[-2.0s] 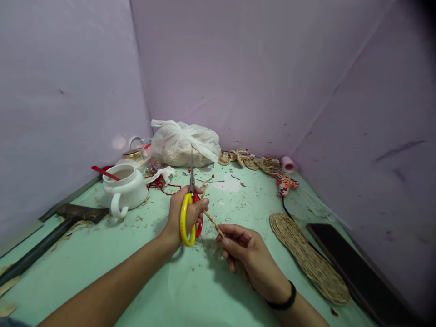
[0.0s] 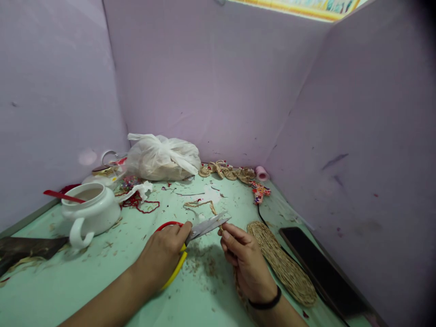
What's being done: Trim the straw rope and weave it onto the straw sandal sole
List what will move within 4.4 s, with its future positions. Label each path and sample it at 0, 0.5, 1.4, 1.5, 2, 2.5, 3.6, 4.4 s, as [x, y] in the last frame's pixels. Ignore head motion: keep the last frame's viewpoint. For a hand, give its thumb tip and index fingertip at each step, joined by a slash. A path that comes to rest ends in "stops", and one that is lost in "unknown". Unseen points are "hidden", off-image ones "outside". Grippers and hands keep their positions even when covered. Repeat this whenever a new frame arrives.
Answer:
scissors with red and yellow handles: [189, 236] [180, 229] [191, 238] [191, 238] [181, 230] [178, 230] [190, 237] [183, 233]
braided straw rope: [218, 220] [221, 221] [209, 229] [209, 229] [213, 230] [208, 235] [210, 229] [208, 238]
left hand: [172, 247]/[191, 232] [170, 241]/[183, 233] [178, 244]/[194, 230] [177, 244]/[193, 232] [169, 243]/[186, 230] [176, 237]/[185, 229] [174, 244]/[191, 232] [173, 244]/[186, 235]
right hand: [220, 232]/[216, 226] [222, 233]/[219, 224] [215, 242]/[225, 224] [215, 242]/[226, 223] [219, 235]/[215, 229] [212, 242]/[205, 245] [217, 247]/[211, 238] [212, 242]/[208, 246]

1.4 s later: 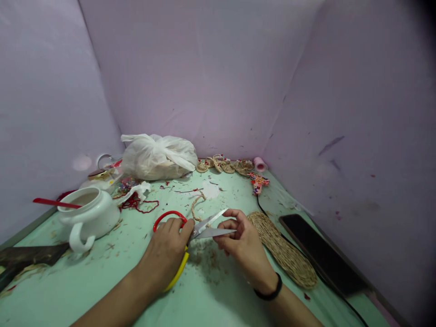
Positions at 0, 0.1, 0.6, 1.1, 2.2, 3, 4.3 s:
scissors with red and yellow handles: [191, 233] [191, 234] [180, 227] [178, 227] [190, 233] [182, 230] [175, 215]
left hand: [178, 240]/[193, 225] [177, 241]/[192, 227] [169, 240]/[185, 226] [176, 234]/[184, 225] [174, 241]/[190, 228] [172, 242]/[186, 231] [182, 220]/[185, 216]
right hand: [213, 236]/[223, 217] [213, 236]/[224, 216] [217, 228]/[213, 223] [210, 236]/[204, 239] [215, 240]/[209, 232] [210, 236]/[208, 240] [210, 232]/[203, 233]

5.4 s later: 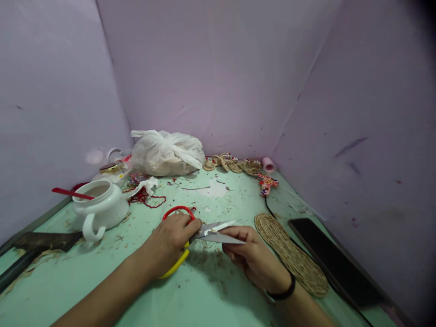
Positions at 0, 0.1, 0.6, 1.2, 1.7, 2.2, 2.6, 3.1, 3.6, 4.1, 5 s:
scissors with red and yellow handles: [198, 234] [196, 234] [173, 212] [174, 214] [176, 212] [178, 209] [199, 233] [197, 233] [172, 213] [170, 215] [148, 203]
braided straw rope: [217, 232] [223, 238] [209, 225] [199, 244] [200, 241] [209, 222] [224, 212] [222, 210] [220, 210] [212, 219] [196, 235]
left hand: [182, 238]/[199, 232] [181, 240]/[199, 232] [188, 212]/[186, 211] [193, 218]/[183, 208] [196, 218]/[187, 207] [193, 213]/[189, 207] [185, 242]/[201, 223] [184, 243]/[199, 227] [186, 214]/[184, 211] [182, 209]/[181, 211] [167, 201]/[161, 193]
right hand: [221, 247]/[214, 244] [221, 243]/[217, 246] [212, 239]/[203, 231] [202, 254]/[195, 251] [204, 248]/[200, 250] [214, 232]/[212, 233] [229, 220]/[225, 216] [228, 219]/[231, 230] [231, 220]/[223, 217] [221, 239]/[214, 231] [209, 249]/[210, 261]

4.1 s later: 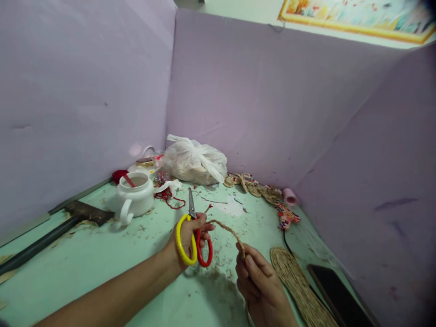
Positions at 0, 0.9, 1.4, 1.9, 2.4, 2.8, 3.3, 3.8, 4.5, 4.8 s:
scissors with red and yellow handles: [193, 219] [178, 203] [176, 200] [202, 205] [216, 240] [216, 241] [217, 241] [212, 234] [195, 213] [192, 209]
braided straw rope: [235, 235] [216, 247] [214, 245] [228, 240] [237, 237] [236, 236] [235, 239] [244, 243] [236, 237] [221, 251]
left hand: [204, 217]/[203, 218] [195, 206]/[190, 197] [198, 204]/[188, 195] [207, 213]/[205, 211] [204, 241]/[220, 233] [204, 241]/[219, 233] [205, 240]/[220, 234] [198, 240]/[213, 234] [210, 221]/[203, 213] [210, 218]/[202, 209]
right hand: [247, 258]/[237, 248] [225, 265]/[224, 278] [218, 262]/[213, 256] [231, 257]/[225, 249] [242, 255]/[238, 240] [242, 254]/[236, 240] [241, 257]/[233, 241] [247, 251]/[241, 244] [245, 255]/[238, 247] [227, 266]/[224, 260]

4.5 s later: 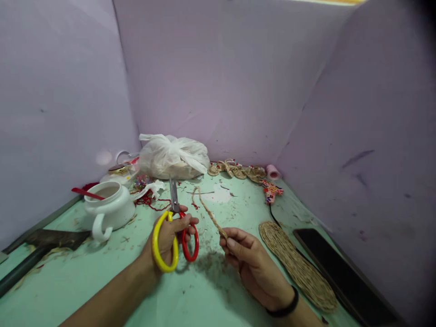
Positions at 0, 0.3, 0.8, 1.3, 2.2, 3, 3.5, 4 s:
scissors with red and yellow handles: [176, 213] [172, 209] [180, 218] [190, 218] [175, 208] [171, 207] [177, 213] [204, 239]
braided straw rope: [218, 226] [205, 244] [204, 249] [215, 233] [222, 221] [213, 237] [216, 235] hidden
left hand: [192, 217]/[186, 210] [191, 214]/[183, 206] [198, 224]/[191, 214] [200, 223]/[199, 220] [182, 209]/[181, 202] [187, 211]/[181, 204] [192, 222]/[188, 211] [192, 246]/[207, 235]
right hand: [227, 242]/[222, 235] [212, 258]/[210, 252] [206, 253]/[201, 252] [217, 242]/[214, 243] [229, 236]/[225, 231] [220, 251]/[216, 244] [220, 240]/[218, 246] unknown

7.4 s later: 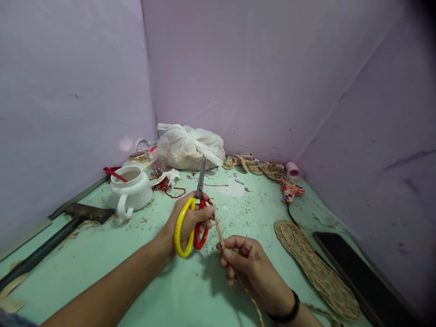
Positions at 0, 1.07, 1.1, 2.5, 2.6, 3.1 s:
scissors with red and yellow handles: [198, 201] [217, 225] [217, 225] [216, 225] [216, 225] [197, 199]
braided straw rope: [222, 243] [253, 265] [254, 264] [263, 263] [263, 263] [235, 246]
left hand: [217, 209]/[209, 201] [207, 231]/[220, 222] [208, 231]/[221, 221] [202, 224]/[214, 222] [201, 225]/[212, 224] [218, 211]/[206, 197]
right hand: [221, 251]/[220, 250] [237, 234]/[234, 231] [236, 235]/[234, 231] [244, 239]/[235, 228] [245, 238]/[236, 228] [229, 244]/[226, 234]

